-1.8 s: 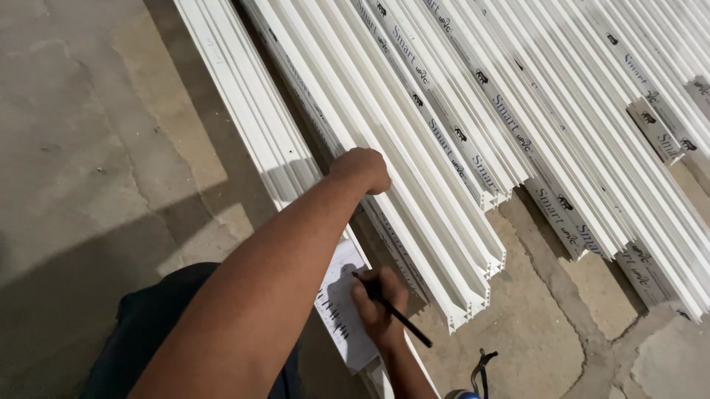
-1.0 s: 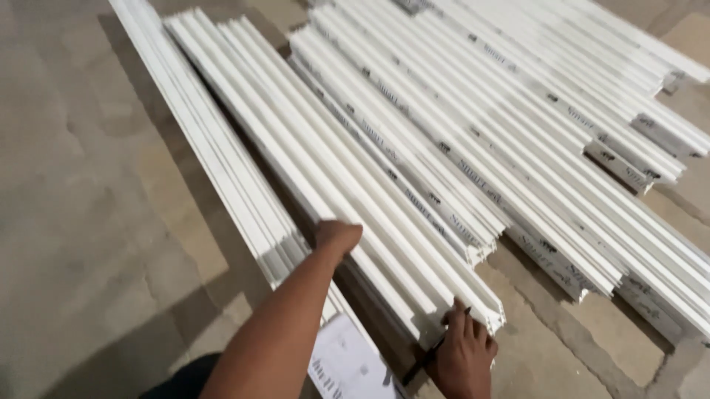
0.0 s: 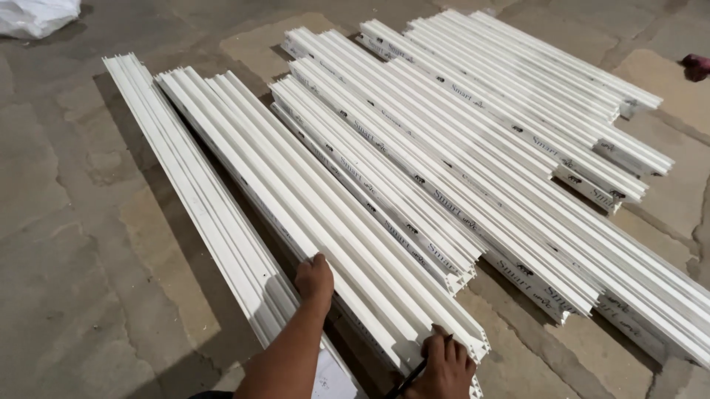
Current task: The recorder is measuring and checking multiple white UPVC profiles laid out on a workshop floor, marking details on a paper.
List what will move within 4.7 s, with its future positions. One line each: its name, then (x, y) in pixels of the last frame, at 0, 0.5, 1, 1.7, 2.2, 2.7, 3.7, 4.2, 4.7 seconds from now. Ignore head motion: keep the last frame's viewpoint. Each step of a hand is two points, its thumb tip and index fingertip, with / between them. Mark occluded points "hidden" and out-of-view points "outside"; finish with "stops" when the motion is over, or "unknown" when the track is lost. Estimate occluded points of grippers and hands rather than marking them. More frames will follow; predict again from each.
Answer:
white paper notepad: (333, 379) (333, 379) (333, 379) (333, 379) (333, 379) (333, 379) (333, 379) outside hidden
black pen: (410, 377) (425, 373) (459, 351) (459, 351) (456, 340) outside hidden hidden hidden
white uPVC profile: (300, 216) (291, 216) (306, 208) (342, 201) (332, 195) (388, 247) (259, 261) stops
left hand: (320, 253)/(318, 262) (320, 249)/(312, 263) (354, 239)/(323, 250) (417, 269)/(402, 269) (419, 273)/(404, 274) (412, 296)/(391, 288) (328, 366)/(329, 355) outside unknown
right hand: (394, 374)/(428, 346) (397, 377)/(441, 323) (438, 357)/(454, 349) (444, 350)/(479, 320) (442, 339)/(474, 308) (486, 393)/(500, 382) unknown

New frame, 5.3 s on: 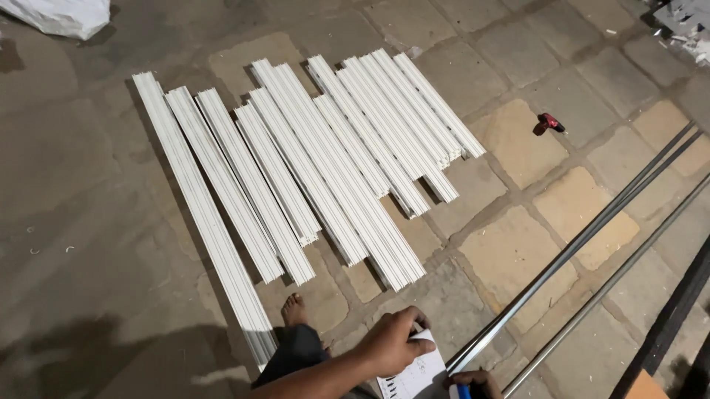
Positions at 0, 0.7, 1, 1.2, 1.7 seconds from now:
white paper notepad: (410, 371) (372, 315) (329, 298) (320, 269) (308, 251)
black pen: hidden hidden hidden (393, 280) (344, 229)
blue and white tape measure: (463, 391) (421, 303) (411, 304) (403, 261) (344, 213)
left hand: (433, 346)/(425, 328) (368, 334)/(364, 322) (341, 315)/(331, 311) (314, 273)/(304, 276) (301, 247)/(295, 250)
right hand: (469, 387)/(463, 380) (403, 310)/(418, 305) (397, 307)/(414, 299) (395, 277)/(403, 265) (341, 223)/(343, 208)

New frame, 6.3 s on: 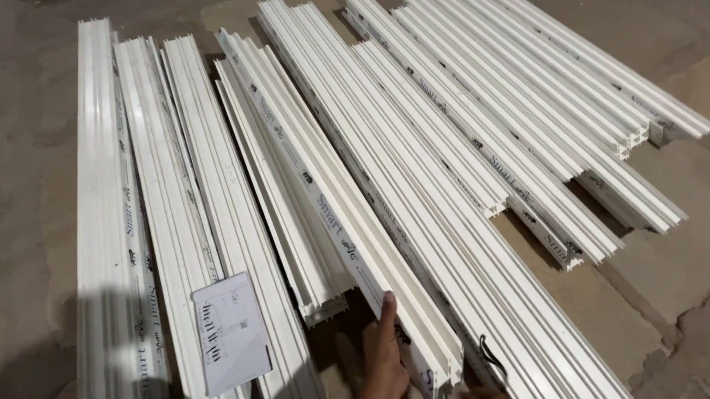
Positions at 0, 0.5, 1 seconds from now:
white uPVC profile: (338, 205) (336, 205) (345, 217)
left hand: (383, 303)/(394, 315) (412, 324)/(389, 339) (423, 356)/(425, 358)

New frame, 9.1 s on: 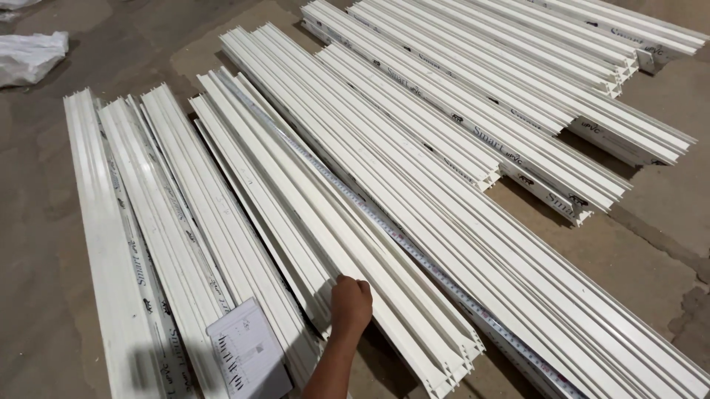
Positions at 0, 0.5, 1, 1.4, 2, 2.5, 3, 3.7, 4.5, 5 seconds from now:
white paper notepad: (248, 352) (248, 352) (248, 352) (248, 352) (248, 352) (248, 352) (248, 352) (244, 372) (210, 380) outside
blue and white tape measure: hidden hidden hidden outside outside outside outside outside (458, 332) (458, 332)
white uPVC profile: (322, 222) (326, 220) (319, 227) (346, 259) (330, 259) stops
left hand: (362, 279)/(351, 286) (365, 277)/(351, 282) (363, 285)/(352, 290) (373, 307)/(367, 326) (456, 386)/(458, 361) outside/(458, 379) (419, 359)/(405, 335) (270, 348)/(251, 347) (151, 386)/(153, 387) outside

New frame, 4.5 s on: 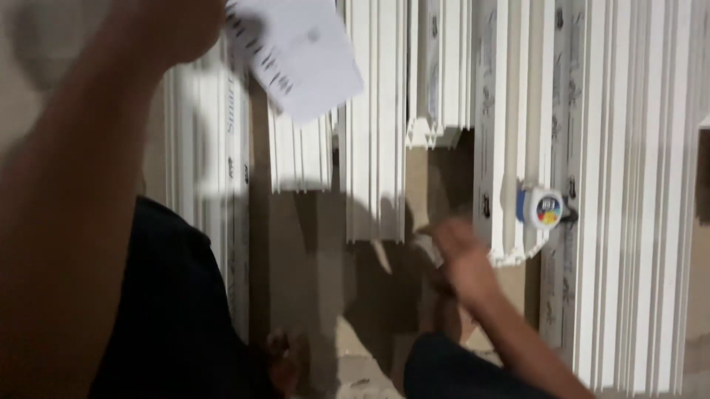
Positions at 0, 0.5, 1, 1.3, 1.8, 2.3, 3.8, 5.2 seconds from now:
white paper notepad: (294, 53) (304, 177) (321, 154) (308, 160) (308, 160) (308, 160) (308, 160) (340, 134)
black pen: hidden hidden hidden hidden hidden (420, 71) (399, 197) (383, 110)
white uPVC profile: (375, 111) (375, 111) (375, 111) (375, 111) outside outside (380, 13) (380, 13)
left hand: (230, 2)/(229, 5) (297, 101)/(302, 88) (317, 109)/(297, 69) (400, 210)/(408, 188) (423, 232)/(422, 218) (418, 211)/(409, 197) (418, 183)/(418, 190) (297, 104)/(281, 85)
right hand: (431, 257)/(428, 243) (417, 231)/(417, 221) (460, 134)/(460, 118) (433, 159)/(429, 140) (440, 177)/(433, 149) (434, 159)/(429, 124) (405, 231)/(400, 210) (336, 106)/(341, 98)

